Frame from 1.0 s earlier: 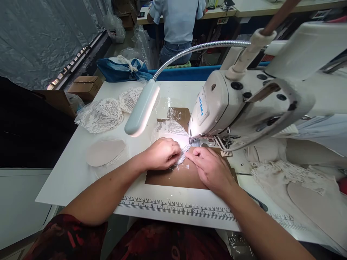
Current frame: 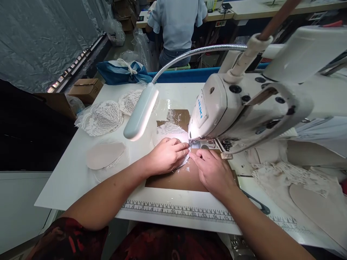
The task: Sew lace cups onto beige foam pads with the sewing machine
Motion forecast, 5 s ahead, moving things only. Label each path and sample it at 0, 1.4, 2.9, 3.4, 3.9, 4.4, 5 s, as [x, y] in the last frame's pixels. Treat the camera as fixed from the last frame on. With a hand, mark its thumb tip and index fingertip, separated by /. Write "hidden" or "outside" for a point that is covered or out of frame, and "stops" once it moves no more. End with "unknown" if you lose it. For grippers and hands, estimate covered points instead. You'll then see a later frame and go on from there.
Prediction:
white lace cup with beige foam pad: [172, 142] [173, 142] [165, 131] [156, 128] stops
white lace cup with beige foam pad: [106, 157] [106, 157] [106, 157] [102, 159] [182, 178] [181, 176] [175, 170]
left hand: [186, 159]/[190, 151] [187, 158]/[190, 156] [172, 141]/[175, 135] [101, 156]/[96, 160] [179, 164]/[188, 149] [186, 155]/[189, 152] [185, 160]/[189, 147]
right hand: [203, 163]/[189, 154] [201, 159]/[189, 151] [197, 160]/[190, 153] [197, 161]/[190, 154] [194, 173]/[190, 175] [197, 162]/[192, 159] [198, 158]/[192, 150]

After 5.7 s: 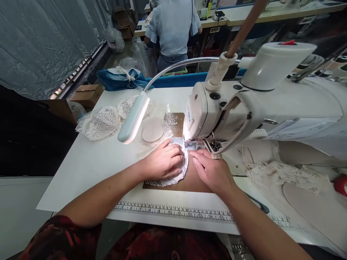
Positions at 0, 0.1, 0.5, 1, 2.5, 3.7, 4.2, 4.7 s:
white lace cup with beige foam pad: [168, 165] [168, 165] [167, 163] [167, 160] [169, 151] stops
left hand: [183, 170]/[185, 162] [182, 169]/[184, 161] [181, 168]/[184, 160] [180, 162]/[184, 153] [180, 153]/[185, 147] [176, 160]/[185, 155] [178, 155]/[177, 157] [178, 160]/[186, 154]
right hand: [197, 158]/[190, 152] [197, 158]/[189, 153] [197, 162]/[185, 158] [197, 160]/[185, 152] [195, 158]/[185, 151] [198, 162]/[185, 155] [197, 161]/[187, 154] [199, 164]/[184, 157]

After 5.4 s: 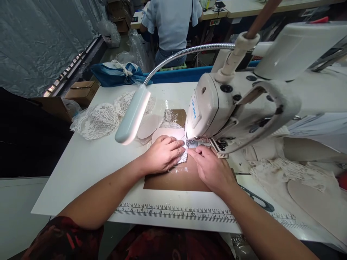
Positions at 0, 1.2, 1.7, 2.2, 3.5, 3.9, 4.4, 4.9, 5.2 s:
white lace cup with beige foam pad: [170, 144] [169, 145] [169, 145] [169, 144] [174, 157] [173, 158] [171, 150] [167, 141] [166, 140]
left hand: [181, 159]/[185, 150] [179, 163]/[185, 161] [179, 162]/[185, 158] [181, 157]/[187, 151] [181, 160]/[178, 150] [183, 166]/[186, 157] [179, 157]/[186, 150] [176, 147]/[182, 144] [174, 146]/[181, 140]
right hand: [201, 159]/[188, 151] [201, 165]/[187, 162] [199, 165]/[186, 163] [201, 165]/[188, 159] [206, 158]/[195, 150] [201, 169]/[191, 166] [198, 166]/[189, 161] [196, 158]/[187, 148] [197, 158]/[187, 149]

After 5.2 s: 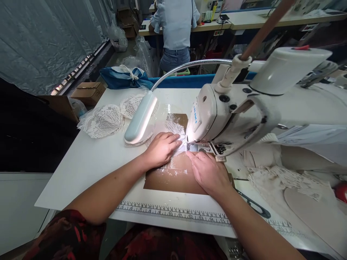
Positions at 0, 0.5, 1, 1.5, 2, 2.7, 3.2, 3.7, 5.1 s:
white lace cup with beige foam pad: [168, 142] [162, 142] [173, 181] [170, 187] [170, 193] [172, 194] [175, 198] [174, 197] [170, 197]
black thread snips: [254, 206] [243, 200] [234, 195] [235, 190] [192, 180] [191, 177] [191, 174] [198, 178] [194, 179]
left hand: [175, 148]/[182, 143] [169, 149]/[174, 149] [173, 169]/[174, 144] [180, 168]/[177, 166] [180, 168]/[183, 171] [181, 168]/[184, 172] [182, 172]/[183, 177] [185, 179]/[186, 168] [182, 169]/[184, 169]
right hand: [197, 162]/[187, 152] [202, 171]/[193, 160] [243, 202]/[233, 188] [236, 197]/[223, 178] [188, 177]/[187, 161] [188, 174]/[189, 161] [191, 172]/[188, 160] [189, 177]/[189, 157] [191, 177]/[190, 162]

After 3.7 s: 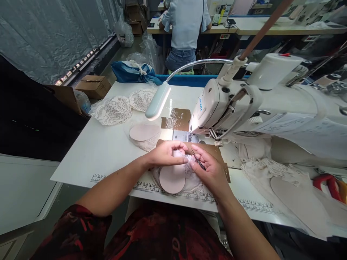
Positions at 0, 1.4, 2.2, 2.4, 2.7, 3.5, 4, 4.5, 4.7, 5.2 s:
white lace cup with beige foam pad: [176, 176] [173, 175] [173, 179] [173, 179] [172, 178] [170, 172] [170, 173] [170, 172] [172, 171] [178, 160]
black thread snips: [198, 161] [195, 162] [193, 163] [196, 161] [203, 173] [198, 160] [195, 156] [192, 153] [206, 152] [229, 161]
left hand: [188, 160]/[188, 153] [185, 152]/[187, 154] [187, 159]/[186, 161] [185, 161]/[185, 163] [185, 158]/[181, 161] [181, 147]/[178, 153] [181, 146]/[179, 151] [179, 145]/[179, 147] [171, 154]/[174, 142] [182, 145]/[186, 139]
right hand: [190, 161]/[191, 145] [192, 161]/[192, 148] [189, 160]/[188, 157] [193, 159]/[191, 158] [195, 169]/[190, 171] [191, 161]/[189, 151] [191, 155]/[186, 150] [184, 151]/[179, 149] [201, 152]/[200, 147] [195, 155]/[189, 155]

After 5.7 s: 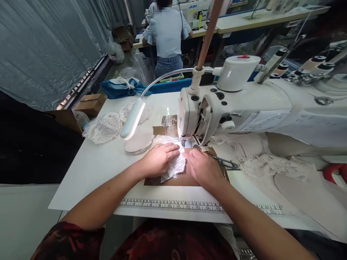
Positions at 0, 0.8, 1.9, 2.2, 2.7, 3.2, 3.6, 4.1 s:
white lace cup with beige foam pad: [169, 157] [166, 151] [167, 150] [167, 149] [166, 147] [165, 146] [165, 143] [162, 145]
black thread snips: [226, 163] [226, 163] [226, 163] [226, 163] [226, 163] [226, 163] [226, 163] [210, 158]
left hand: [170, 159]/[181, 152] [177, 160]/[184, 156] [176, 160]/[183, 151] [177, 159]/[183, 149] [177, 157]/[181, 144] [176, 159]/[182, 151] [176, 154]/[180, 145] [172, 162]/[174, 146]
right hand: [191, 159]/[186, 159] [193, 167]/[182, 164] [193, 161]/[183, 157] [192, 160]/[183, 156] [194, 158]/[183, 151] [193, 160]/[184, 158] [194, 157]/[184, 151] [214, 160]/[208, 153]

